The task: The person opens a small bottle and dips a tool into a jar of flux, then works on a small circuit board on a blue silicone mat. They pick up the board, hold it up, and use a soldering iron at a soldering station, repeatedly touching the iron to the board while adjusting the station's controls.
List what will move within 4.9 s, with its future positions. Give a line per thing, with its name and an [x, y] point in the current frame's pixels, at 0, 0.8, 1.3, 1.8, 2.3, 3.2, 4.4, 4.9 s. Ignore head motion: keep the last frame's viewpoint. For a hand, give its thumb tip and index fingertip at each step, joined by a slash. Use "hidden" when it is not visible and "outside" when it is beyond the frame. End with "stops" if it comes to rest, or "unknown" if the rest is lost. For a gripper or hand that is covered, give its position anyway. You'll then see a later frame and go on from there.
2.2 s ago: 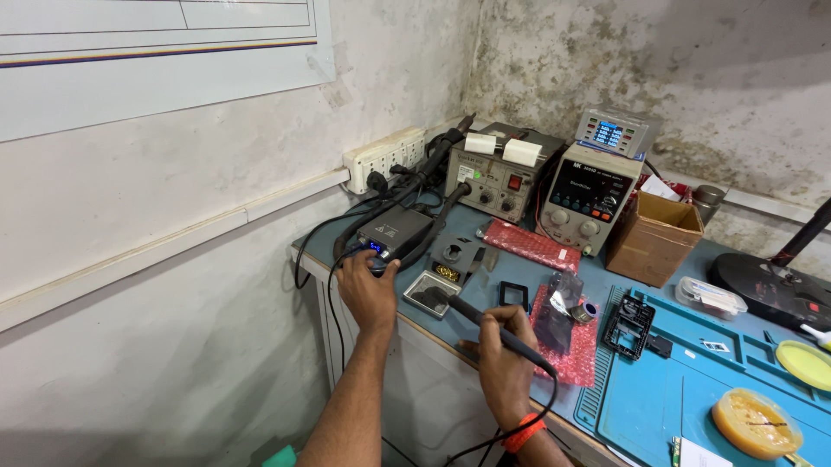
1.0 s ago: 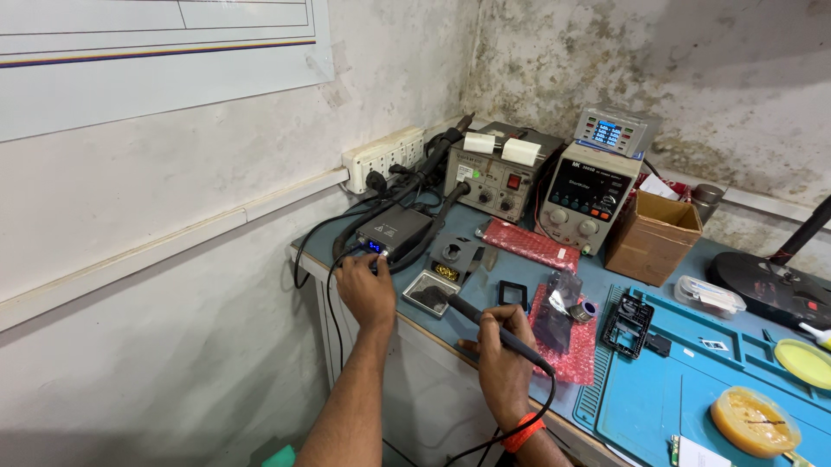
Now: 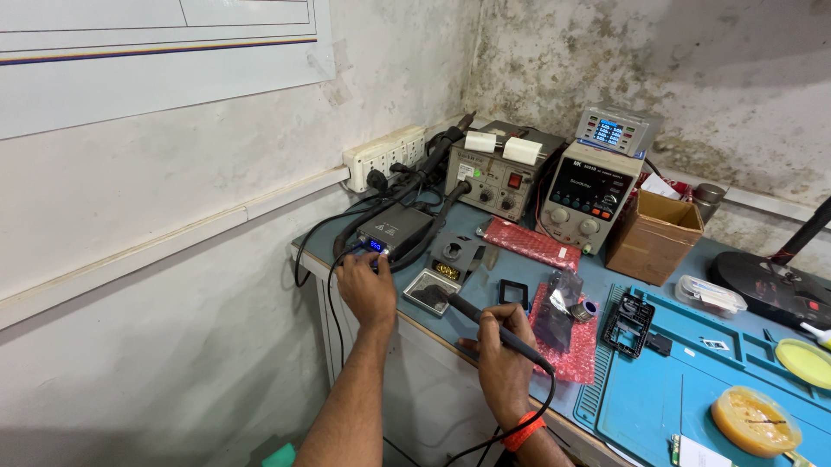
black corded soldering iron: [493, 327] [495, 328] [496, 331] [496, 330] [493, 330] [496, 331] [474, 309] [463, 307]
left hand: [386, 249]/[378, 249] [385, 259]/[399, 237] [387, 265]/[401, 242] [385, 263]/[400, 239] [383, 259]/[390, 227] [391, 261]/[395, 233] stops
right hand: [488, 314]/[483, 318] [488, 313]/[483, 320] [491, 315]/[485, 321] [489, 316]/[484, 322] [489, 315]/[483, 321] [489, 316]/[484, 323] [470, 308]/[470, 301] [456, 298]/[455, 293]

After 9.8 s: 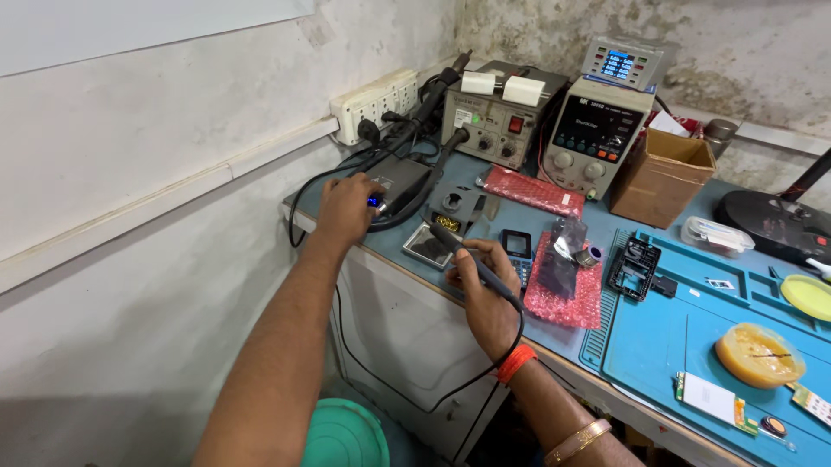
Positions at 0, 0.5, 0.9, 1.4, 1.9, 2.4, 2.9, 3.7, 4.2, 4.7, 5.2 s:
left hand: [383, 209]/[393, 184] [383, 209]/[391, 186] [382, 209]/[391, 184] [381, 210]/[389, 184] [379, 207]/[365, 198] [386, 203]/[371, 205] stops

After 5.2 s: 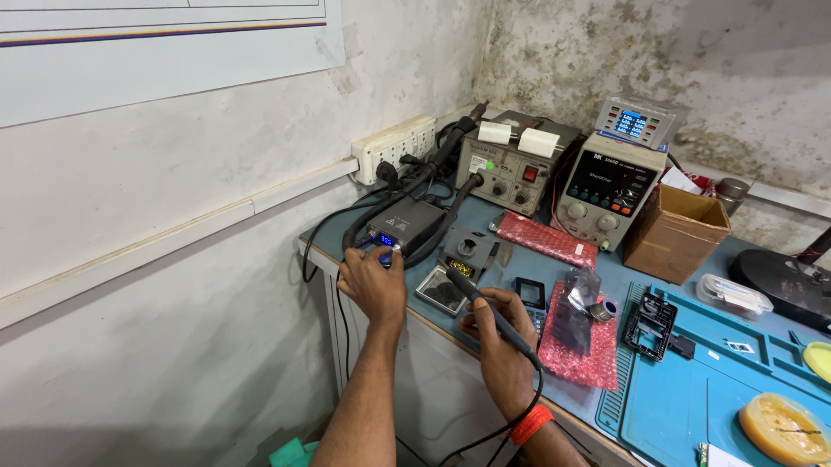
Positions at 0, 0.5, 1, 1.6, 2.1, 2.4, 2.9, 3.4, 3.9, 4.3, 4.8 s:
black corded soldering iron: [483, 306] [483, 306] [483, 306] [487, 309] [526, 332] [529, 330] [502, 293] [516, 284] stops
left hand: [401, 249]/[388, 247] [401, 251]/[388, 247] [402, 251]/[386, 245] [397, 252]/[386, 246] [387, 251]/[382, 242] [399, 268]/[388, 252] [407, 282]/[395, 264] stops
right hand: [480, 301]/[477, 297] [481, 302]/[477, 296] [480, 301]/[477, 296] [487, 305]/[482, 301] [531, 324]/[518, 320] [526, 321]/[521, 313] [497, 286]/[495, 292] [509, 273]/[504, 286] stops

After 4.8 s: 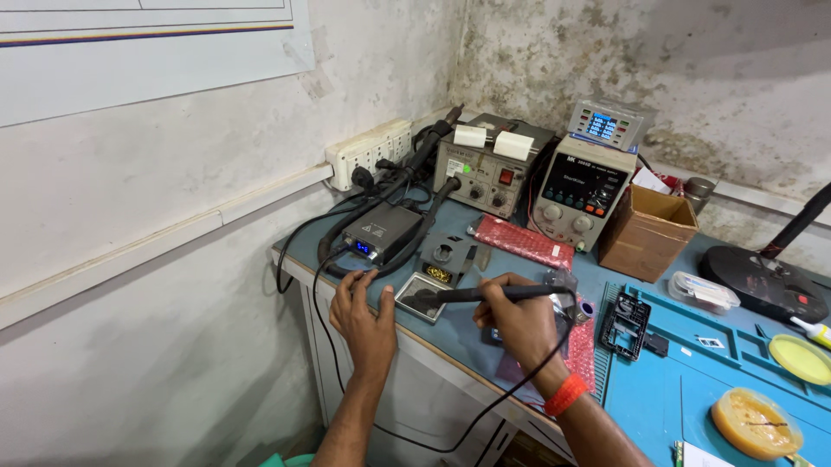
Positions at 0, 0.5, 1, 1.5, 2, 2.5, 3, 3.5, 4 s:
black corded soldering iron: [491, 294] [489, 309] [498, 307] [499, 311] [487, 330] [483, 336] [490, 337] stops
left hand: [391, 289]/[376, 272] [392, 290]/[377, 272] [392, 290]/[377, 274] [391, 289]/[377, 273] [388, 290]/[375, 272] [347, 253]/[332, 242] [347, 251]/[333, 244] [340, 253]/[330, 252] [342, 253]/[330, 251]
right hand: [487, 285]/[480, 294] [483, 314]/[474, 306] [495, 299]/[487, 302] [495, 304]/[486, 291] [480, 325]/[472, 308] [479, 335]/[474, 312] [485, 333]/[478, 314] stops

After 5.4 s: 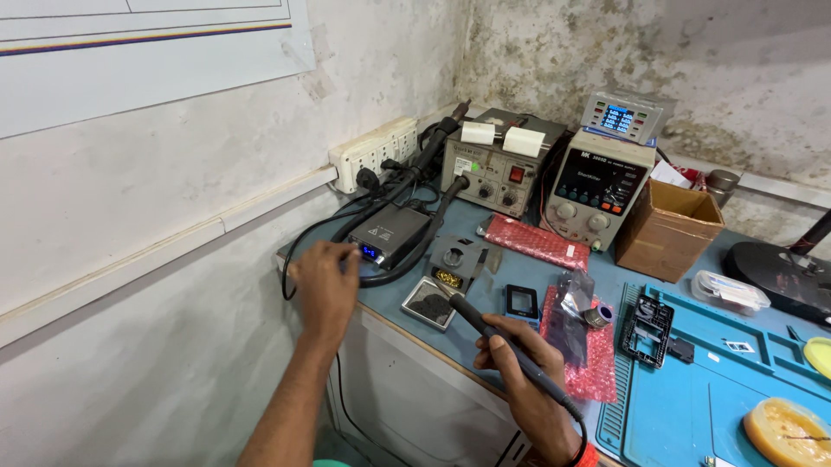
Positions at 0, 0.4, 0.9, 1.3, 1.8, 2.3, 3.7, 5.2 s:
left hand: [360, 258]/[355, 254] [379, 266]/[373, 262] [379, 264]/[371, 268] [381, 266]/[373, 266] [382, 267]/[373, 265] [382, 265]/[371, 264] [385, 266]/[373, 264] [384, 259]/[371, 262]

